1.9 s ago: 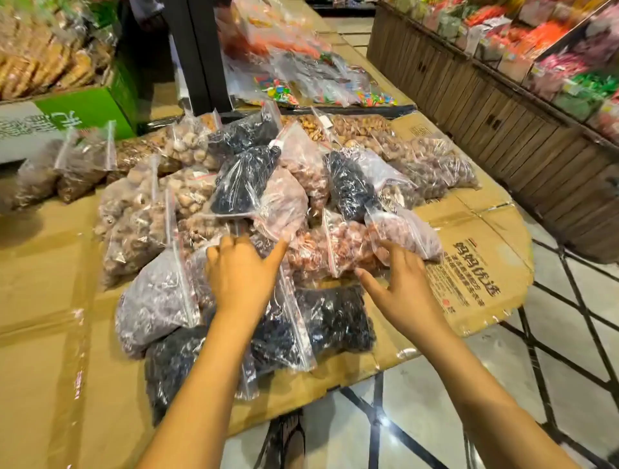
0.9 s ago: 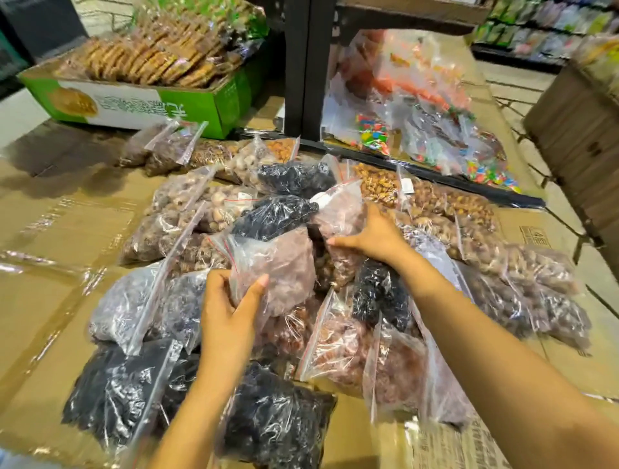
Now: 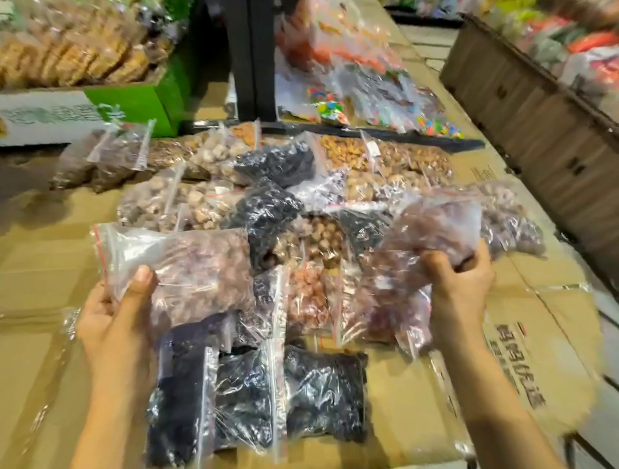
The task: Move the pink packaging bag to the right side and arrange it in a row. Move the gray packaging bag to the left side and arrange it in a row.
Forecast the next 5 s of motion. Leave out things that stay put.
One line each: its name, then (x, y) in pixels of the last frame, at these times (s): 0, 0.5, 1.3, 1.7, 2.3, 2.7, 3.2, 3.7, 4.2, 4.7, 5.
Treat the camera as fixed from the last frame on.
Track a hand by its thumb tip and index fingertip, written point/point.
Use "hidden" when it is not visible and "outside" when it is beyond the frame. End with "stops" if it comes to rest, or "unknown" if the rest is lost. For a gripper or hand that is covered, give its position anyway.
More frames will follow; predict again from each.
pink snack bag: (189, 274) (416, 267) (570, 305) (556, 312) (512, 302) (503, 304) (479, 295) (484, 301) (469, 304) stops
pink snack bag: (426, 242) outside (601, 304) (583, 308) (597, 302) (537, 282) (527, 299) (523, 300) (529, 298) stops
left hand: (142, 269)/(140, 263) (394, 248)/(362, 246) (576, 268)/(515, 281) (543, 273)/(558, 298) (482, 272)/(483, 285) (495, 312)/(471, 269) (467, 287)/(437, 251) (508, 330)/(464, 265) (436, 266)/(370, 224) (394, 195)/(360, 160) (352, 183)/(334, 163)
right hand: (425, 256)/(439, 230) (616, 305)/outside (601, 325)/(580, 275) (581, 334)/(569, 279) (600, 328)/(579, 268) (546, 328)/(530, 251) (541, 336)/(524, 273) (540, 335)/(525, 274) (552, 280)/(524, 244) (412, 235)/(427, 205) (416, 249)/(428, 206)

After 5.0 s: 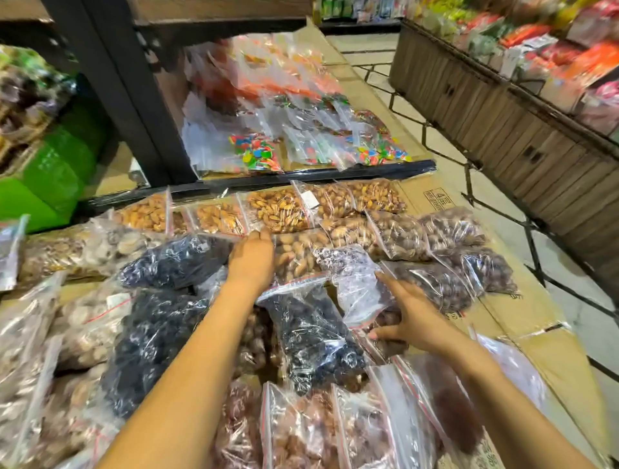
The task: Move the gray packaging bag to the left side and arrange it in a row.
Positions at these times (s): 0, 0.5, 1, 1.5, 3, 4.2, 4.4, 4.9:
gray snack bag: (217, 282) (257, 285) (281, 302) outside outside outside outside outside
gray snack bag: (355, 282) (353, 279) (431, 314) outside outside outside outside outside
left hand: (286, 253)/(262, 230) (293, 251)/(262, 245) (273, 215)/(235, 241) (178, 459)/outside outside outside outside unknown
right hand: (369, 330)/(376, 269) (380, 296)/(377, 287) (492, 299)/(488, 339) outside outside outside outside outside

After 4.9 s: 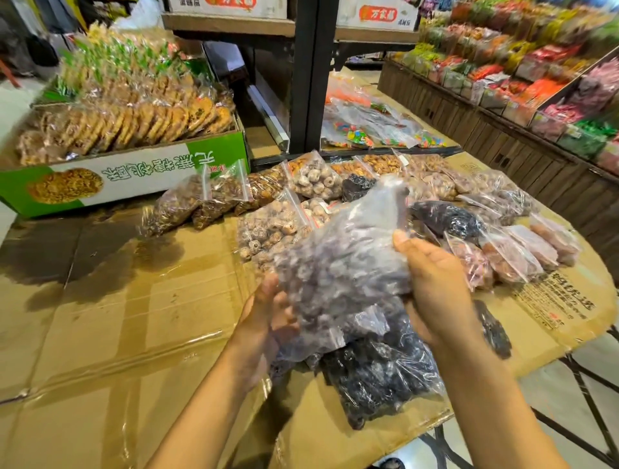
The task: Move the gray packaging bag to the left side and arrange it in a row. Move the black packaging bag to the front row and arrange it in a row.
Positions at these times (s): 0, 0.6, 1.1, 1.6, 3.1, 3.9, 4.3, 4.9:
gray snack bag: (305, 343) (294, 312) (296, 316) (306, 317) stops
gray snack bag: (343, 261) (256, 343) (250, 327) (255, 333) (249, 338) stops
black snack bag: (381, 219) (381, 219) (381, 219) (381, 219) (388, 220) (389, 262) (361, 397) (344, 374)
black snack bag: (447, 219) (447, 219) (447, 219) (447, 219) (442, 217) (492, 305) (514, 392) (538, 438)
left hand: (287, 294)/(303, 271) (222, 341)/(207, 318) (270, 359)/(235, 305) (257, 352)/(236, 286) (414, 220)/(369, 206) (411, 282)/(373, 252) (412, 421)/(359, 373) (378, 428)/(323, 358)
right hand: (391, 241)/(375, 256) (300, 313)/(313, 320) (315, 302)/(320, 310) (326, 309)/(334, 306) (443, 215)/(460, 220) (496, 313)/(498, 303) (524, 416)/(535, 391) (553, 462)/(557, 439)

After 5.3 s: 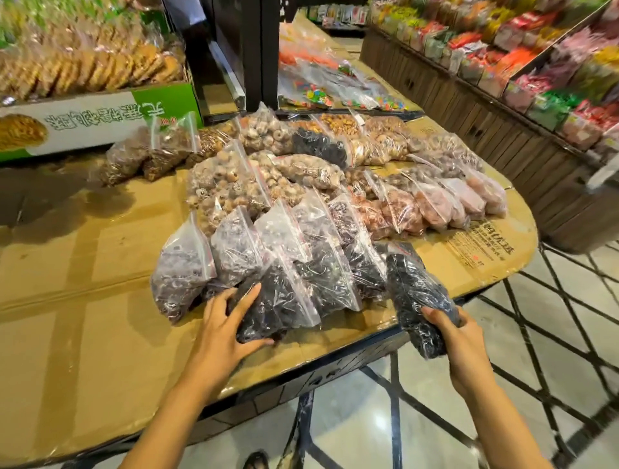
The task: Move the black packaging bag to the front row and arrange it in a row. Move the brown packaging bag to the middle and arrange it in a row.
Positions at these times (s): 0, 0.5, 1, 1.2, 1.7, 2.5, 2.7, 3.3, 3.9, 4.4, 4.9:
black snack bag: (271, 300) (271, 301) (258, 311) stops
black snack bag: (420, 298) (437, 250) (431, 253) (430, 254) (439, 257) stops
bag of round brown snacks: (264, 132) (264, 132) (264, 132) (264, 132) (264, 132) (264, 132) (264, 132) (266, 129) (270, 113) (283, 152) (221, 188)
bag of round brown snacks: (308, 171) (308, 171) (308, 171) (308, 171) (308, 171) (308, 171) (308, 171) (304, 166) (314, 161) (398, 190) (366, 258)
left hand: (274, 339)/(256, 279) (292, 297)/(252, 281) (452, 285)/(399, 238) (425, 287)/(390, 228) (428, 290)/(380, 253) (425, 222)/(382, 180) (384, 190)/(338, 151) (272, 134)/(247, 111) (279, 105)/(263, 103) (267, 145)/(277, 150) (175, 177)/(188, 189)
right hand: (422, 310)/(426, 302) (433, 264)/(448, 247) (453, 284)/(429, 229) (450, 278)/(431, 232) (460, 276)/(442, 235) (475, 221)/(455, 191) (439, 188)/(431, 162) (314, 167)/(335, 175) (319, 166)/(348, 141) (417, 188)/(412, 192) (375, 265)/(384, 270)

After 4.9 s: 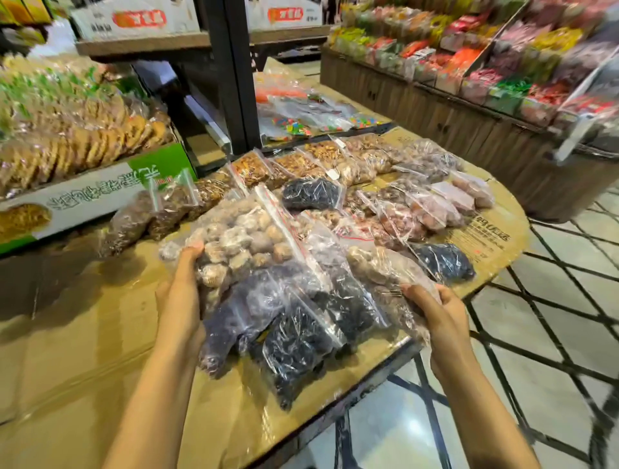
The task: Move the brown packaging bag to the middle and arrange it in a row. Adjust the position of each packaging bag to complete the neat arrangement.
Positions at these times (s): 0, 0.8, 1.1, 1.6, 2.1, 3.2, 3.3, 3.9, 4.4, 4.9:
bag of round brown snacks: (242, 242) (119, 336) (49, 315) (78, 277) (161, 218) (191, 233) (190, 234) (179, 237) stops
bag of round brown snacks: (389, 280) (298, 410) (154, 418) (124, 347) (183, 254) (213, 266) (212, 266) (200, 269) stops
left hand: (205, 244)/(215, 251) (74, 345)/(98, 345) (4, 334)/(34, 328) (48, 293)/(57, 282) (132, 215)/(162, 216) (187, 232)/(197, 212) (187, 232)/(192, 215) (98, 300)/(123, 270) (86, 418)/(117, 352) outside/(189, 385)
right hand: (400, 286)/(407, 288) (303, 426)/(296, 396) (156, 436)/(152, 416) (89, 359)/(142, 349) (164, 251)/(190, 277) (217, 248)/(236, 268) (215, 250)/(235, 272) (105, 311)/(150, 330) outside outside

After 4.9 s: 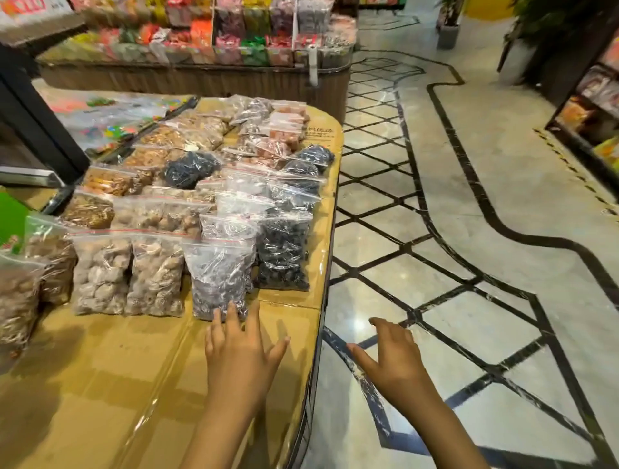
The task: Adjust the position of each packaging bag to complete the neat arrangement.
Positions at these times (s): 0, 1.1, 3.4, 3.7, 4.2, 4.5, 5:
black snack bag: (313, 160) (313, 160) (313, 160) (314, 159) (306, 185) (310, 184) (318, 181)
black snack bag: (191, 169) (191, 169) (293, 125) (311, 131) (313, 162) stops
left hand: (288, 330)/(253, 294) (288, 158)/(250, 153) (278, 94)/(281, 89) (305, 110)/(292, 122) (299, 144)/(298, 158) (303, 139)/(302, 155) (308, 138)/(306, 151)
right hand: (350, 338)/(368, 313) (327, 146)/(324, 142) (309, 122)/(289, 102) (328, 123)/(304, 112) (333, 139)/(306, 132) stops

